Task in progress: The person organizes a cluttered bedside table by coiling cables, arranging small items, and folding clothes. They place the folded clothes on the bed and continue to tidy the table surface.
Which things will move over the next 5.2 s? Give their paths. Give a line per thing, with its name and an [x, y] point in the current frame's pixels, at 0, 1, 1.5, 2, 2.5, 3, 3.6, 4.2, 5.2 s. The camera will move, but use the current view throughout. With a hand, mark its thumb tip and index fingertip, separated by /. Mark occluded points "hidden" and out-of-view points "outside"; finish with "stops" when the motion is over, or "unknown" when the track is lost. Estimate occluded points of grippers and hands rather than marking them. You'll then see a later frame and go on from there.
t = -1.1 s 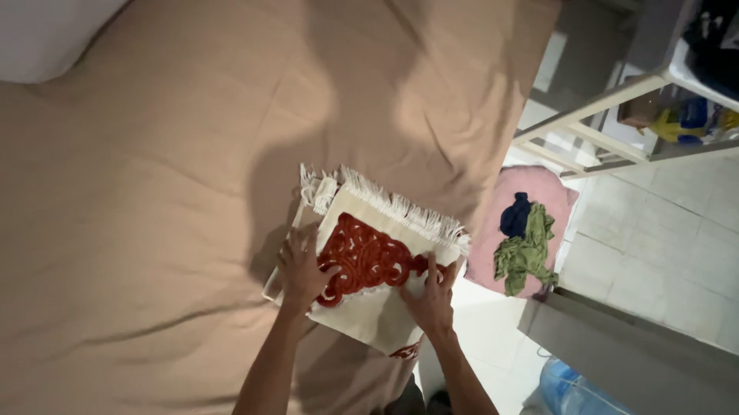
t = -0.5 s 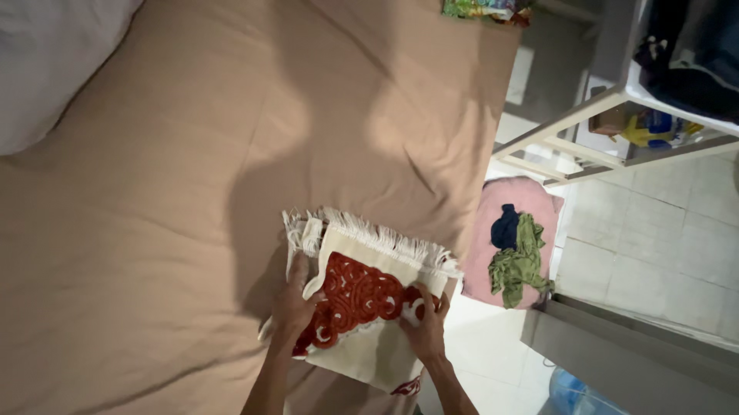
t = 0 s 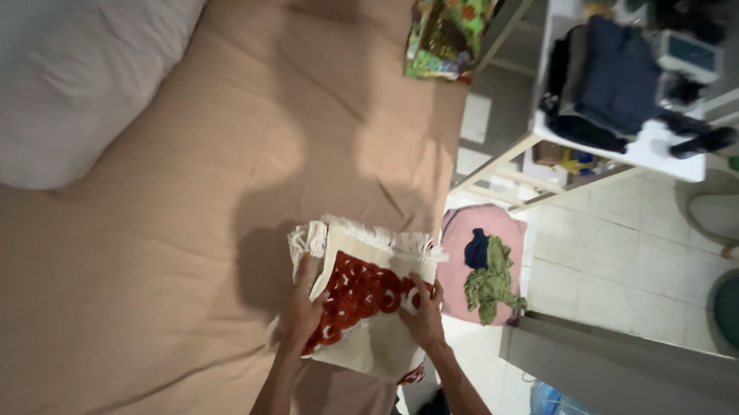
folded cream and red prayer mat: [363, 300] [441, 203] [435, 144] [418, 133] [419, 125] stops
left hand: [326, 291]/[307, 254] [402, 190]/[374, 133] [402, 124]/[384, 74] [392, 124]/[377, 95] [402, 126]/[389, 103] [420, 76]/[403, 41] [378, 102]/[330, 68] [389, 103]/[349, 63] [612, 102]/[618, 56]
right hand: [400, 312]/[413, 274] [491, 222]/[518, 173] [469, 162]/[487, 121] [448, 148]/[463, 119] [444, 140]/[465, 119] [468, 103]/[499, 65] [428, 92]/[449, 20] [440, 99]/[465, 38] [652, 128]/[717, 101]

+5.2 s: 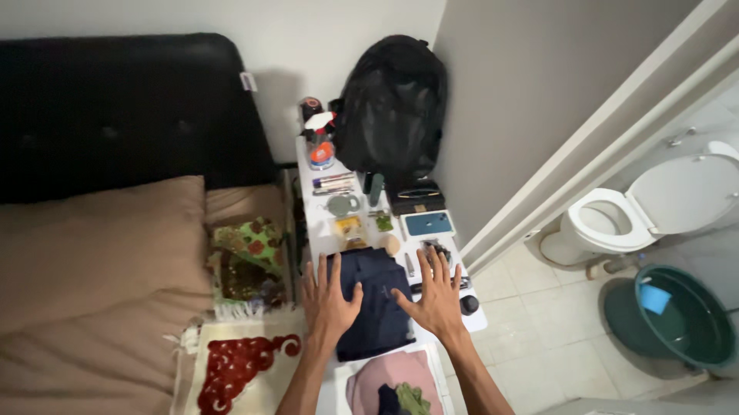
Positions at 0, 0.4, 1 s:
left hand: [356, 285]/[335, 255] [387, 259]/[365, 235] [300, 239]/[327, 223]
right hand: [394, 293]/[422, 250] [428, 268]/[444, 234] [457, 240]/[423, 227]

